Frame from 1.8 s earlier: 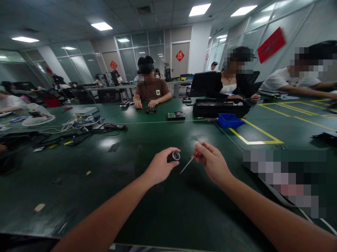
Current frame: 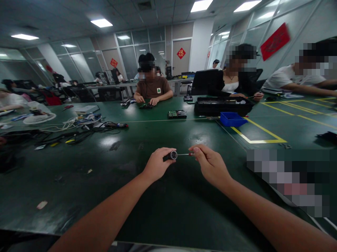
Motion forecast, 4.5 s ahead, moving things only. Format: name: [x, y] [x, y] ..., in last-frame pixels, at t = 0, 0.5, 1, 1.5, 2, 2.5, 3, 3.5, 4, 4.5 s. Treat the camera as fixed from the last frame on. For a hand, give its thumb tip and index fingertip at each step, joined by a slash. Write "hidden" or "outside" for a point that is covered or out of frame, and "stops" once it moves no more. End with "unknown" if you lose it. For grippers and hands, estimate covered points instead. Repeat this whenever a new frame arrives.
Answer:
small round end cap: [174, 155] [174, 153] [173, 154] [173, 154] [174, 153] [173, 154] [172, 153] [173, 154] [176, 163] [176, 163]
right hand: [194, 149]/[189, 151] [200, 141]/[196, 146] [191, 151]/[189, 149] [192, 150]/[189, 149] [190, 152]/[188, 150] [187, 156]/[185, 152] [190, 151]/[188, 149] [191, 150]/[189, 150] [194, 149]/[192, 150] [198, 148]/[195, 147]

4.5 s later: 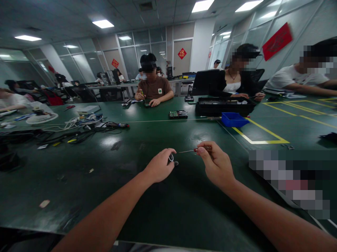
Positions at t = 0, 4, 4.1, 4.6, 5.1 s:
black cylindrical motor with silver rim: hidden hidden [35, 171] [158, 151] [175, 159]

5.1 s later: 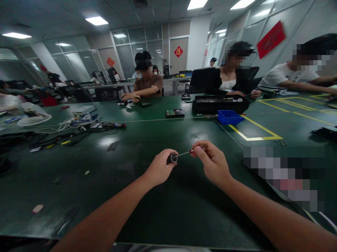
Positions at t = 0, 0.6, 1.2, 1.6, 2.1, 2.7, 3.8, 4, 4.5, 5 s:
black cylindrical motor with silver rim: [172, 158] [170, 156] stops
small round end cap: [174, 158] [174, 156] stops
left hand: [175, 163]/[179, 155] [175, 161]/[177, 151] [174, 161]/[176, 151] [174, 159]/[177, 150] [173, 158]/[175, 149] [174, 159]/[176, 149] [174, 158]/[176, 148] [172, 157]/[174, 147] [173, 157]/[174, 147] [174, 159]/[176, 149]
right hand: [195, 147]/[193, 147] [190, 151]/[188, 149] [191, 152]/[184, 151] [198, 139]/[193, 144] [192, 148]/[189, 147] [190, 149]/[189, 149] [198, 139]/[193, 144] [199, 138]/[195, 143] [194, 145]/[191, 147] [190, 149]/[188, 148]

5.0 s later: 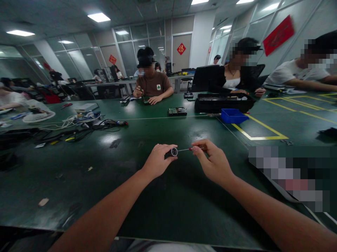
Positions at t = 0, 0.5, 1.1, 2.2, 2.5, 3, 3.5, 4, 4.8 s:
small round end cap: [174, 152] [174, 153] [173, 149] [175, 153] [175, 153] [175, 154] [175, 151] [174, 152] [179, 159]
right hand: [193, 147]/[191, 146] [195, 147]/[190, 142] [202, 136]/[199, 141] [193, 145]/[192, 148] [193, 150]/[189, 151] [193, 148]/[189, 144] [200, 138]/[197, 142] [196, 141]/[193, 144] [198, 142]/[196, 144]

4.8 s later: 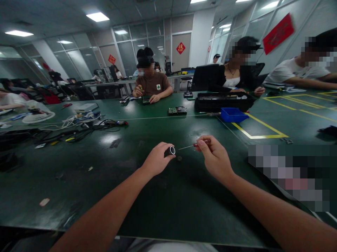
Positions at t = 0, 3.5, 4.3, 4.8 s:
black cylindrical motor with silver rim: hidden hidden [34, 172] [125, 141]

